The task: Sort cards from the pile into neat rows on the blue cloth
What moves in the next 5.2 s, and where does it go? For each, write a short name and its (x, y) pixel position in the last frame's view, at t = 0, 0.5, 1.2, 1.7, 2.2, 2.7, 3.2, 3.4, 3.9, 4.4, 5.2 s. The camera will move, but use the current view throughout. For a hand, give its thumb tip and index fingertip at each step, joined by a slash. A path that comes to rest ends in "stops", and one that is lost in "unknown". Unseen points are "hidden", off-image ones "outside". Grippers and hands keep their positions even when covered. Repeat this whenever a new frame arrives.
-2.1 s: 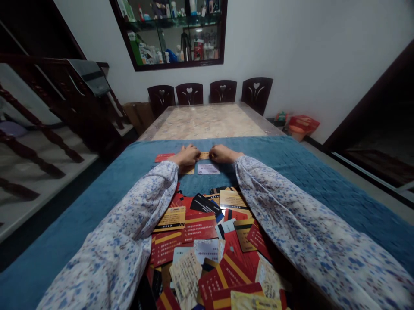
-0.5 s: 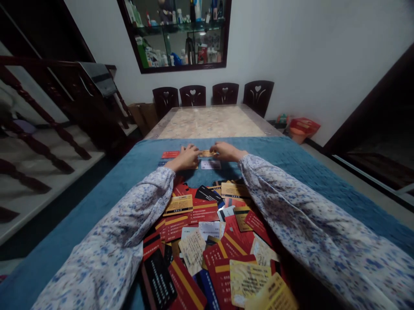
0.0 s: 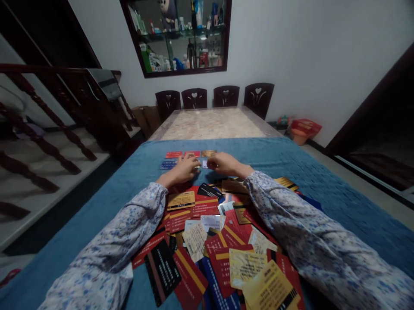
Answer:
black card with white text: (210, 190) (210, 190) (205, 187) (204, 184) (204, 177) (204, 174) (204, 175) (204, 173) stops
left hand: (196, 171)/(201, 169) (202, 185)/(204, 185) (203, 182)/(203, 183) (201, 180)/(205, 179) (199, 177)/(204, 172) (198, 180)/(204, 169) (196, 181)/(200, 175) (191, 177)/(198, 177) (193, 177)/(197, 178) (193, 174)/(201, 172) (196, 178)/(201, 169)
right hand: (213, 167)/(209, 170) (209, 180)/(208, 181) (207, 185)/(210, 187) (207, 180)/(209, 183) (207, 173)/(208, 176) (211, 170)/(206, 171) (207, 183)/(201, 174) (210, 177)/(202, 177) (214, 175)/(205, 167) stops

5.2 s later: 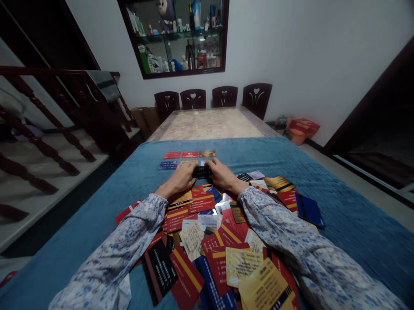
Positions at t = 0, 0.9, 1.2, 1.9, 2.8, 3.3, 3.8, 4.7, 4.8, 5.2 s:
black card with white text: (202, 171) (202, 170) (206, 168) (218, 155) (226, 149) stops
left hand: (194, 178)/(199, 169) (196, 177)/(198, 164) (197, 174)/(200, 164) (211, 163)/(213, 154) (220, 156)/(219, 153) (219, 155)/(220, 153) (219, 156)/(219, 153) (221, 156)/(222, 155) (223, 157)/(224, 156) (234, 167)/(236, 170)
right hand: (212, 175)/(205, 167) (211, 174)/(203, 166) (213, 173)/(207, 166) (225, 161)/(221, 156) (231, 155)/(228, 152) (232, 154)/(228, 152) (231, 155)/(226, 152) (237, 155)/(232, 152) (239, 155)/(235, 154) (242, 166)/(242, 169)

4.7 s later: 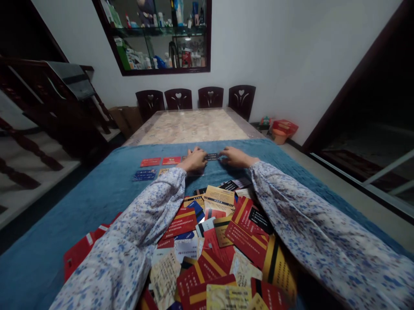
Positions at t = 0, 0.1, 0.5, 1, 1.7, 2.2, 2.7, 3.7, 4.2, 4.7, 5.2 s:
gold card with black stripe: (219, 198) (219, 198) (219, 198) (219, 198) (219, 198) (224, 200) (220, 197) (218, 187) stops
left hand: (205, 162)/(207, 160) (207, 163)/(209, 162) (219, 175)/(222, 178) (221, 184)/(224, 189) (218, 198)/(219, 200) (222, 206)/(218, 203) (211, 203)/(212, 203) (202, 190)/(205, 195) (202, 190)/(214, 187) (213, 195)/(214, 187) (213, 196)/(215, 188)
right hand: (222, 161)/(218, 157) (224, 161)/(221, 160) (227, 174)/(228, 176) (231, 183)/(235, 182) (235, 183)/(236, 184) (229, 188)/(227, 183) (228, 210)/(224, 202) (231, 189)/(224, 192) (227, 187)/(215, 179) (223, 190)/(214, 181) (223, 195)/(214, 181)

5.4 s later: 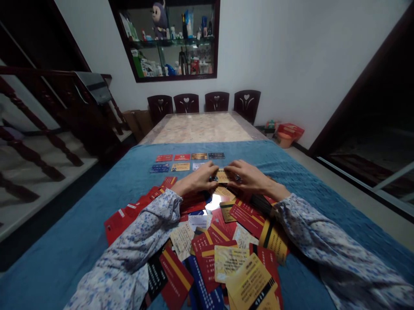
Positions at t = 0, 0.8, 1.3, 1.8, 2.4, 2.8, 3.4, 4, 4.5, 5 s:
gold card with black stripe: (223, 177) (193, 161) (180, 163) (180, 165) stops
gold card with black stripe: (224, 194) (224, 194) (224, 194) (224, 194) (224, 194) (224, 194) (224, 194) (224, 194) (221, 187) (214, 187)
left hand: (217, 184)/(218, 178) (186, 167)/(188, 165) (177, 169)/(177, 168) (173, 171)/(176, 171) (172, 171)/(176, 172) (172, 171)/(175, 172) (184, 169)/(188, 165) (209, 186)/(224, 184) (204, 193)/(220, 192) (207, 192)/(208, 196)
right hand: (226, 183)/(222, 172) (202, 167)/(200, 165) (189, 167)/(187, 166) (188, 171)/(186, 169) (187, 169)/(187, 170) (187, 169)/(188, 169) (212, 162)/(206, 160) (233, 179)/(228, 180) (225, 187)/(222, 189) (219, 191)/(217, 190)

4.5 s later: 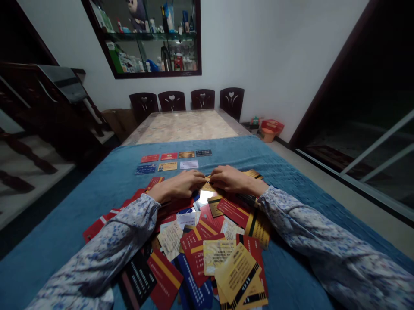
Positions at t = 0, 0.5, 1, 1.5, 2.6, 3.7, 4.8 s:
gold card with black stripe: (208, 184) (202, 184) (200, 185) (198, 184) (200, 176) (206, 178) (203, 176)
left hand: (192, 191)/(208, 189) (195, 190)/(197, 194) (192, 191)/(194, 193) unknown
right hand: (213, 184)/(210, 186) (207, 188)/(205, 187) (207, 190)/(204, 187) (207, 187)/(202, 185) (208, 176)/(207, 178) (202, 173)/(198, 171) (207, 180)/(201, 171)

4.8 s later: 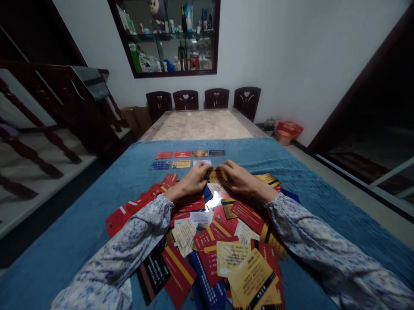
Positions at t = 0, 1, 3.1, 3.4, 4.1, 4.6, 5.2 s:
gold card with black stripe: (216, 175) (195, 160) (182, 162) stops
left hand: (204, 181)/(214, 169) (187, 169)/(194, 163) (171, 168)/(177, 168) unknown
right hand: (221, 180)/(215, 170) (205, 166)/(202, 163) (190, 165)/(190, 164) (203, 161)/(199, 158) (227, 173)/(222, 172) (224, 182)/(222, 182) (219, 182)/(215, 180)

